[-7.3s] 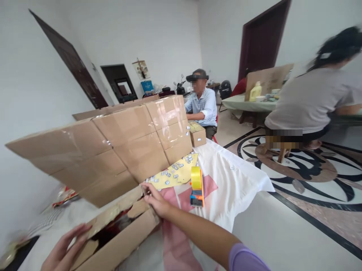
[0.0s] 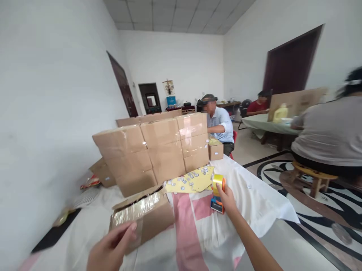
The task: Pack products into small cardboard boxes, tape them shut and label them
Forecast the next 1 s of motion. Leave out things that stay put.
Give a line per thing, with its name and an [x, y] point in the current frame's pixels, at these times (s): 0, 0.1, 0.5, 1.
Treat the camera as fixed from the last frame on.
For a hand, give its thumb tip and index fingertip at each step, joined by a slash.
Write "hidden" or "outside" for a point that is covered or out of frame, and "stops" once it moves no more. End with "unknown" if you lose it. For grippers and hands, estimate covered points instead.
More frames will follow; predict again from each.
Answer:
orange and blue tape dispenser with yellow roll: [218, 193] [217, 192] [212, 190] [212, 190]
strip of clear tape: [137, 232] [142, 220] [153, 217] hidden
left hand: [135, 226]/[133, 227] [139, 212]/[137, 214] [151, 208]/[151, 209] [136, 236]/[130, 245]
right hand: [216, 182]/[216, 185] [216, 185]/[222, 186] [178, 201]/[177, 195] [204, 225]/[208, 219]

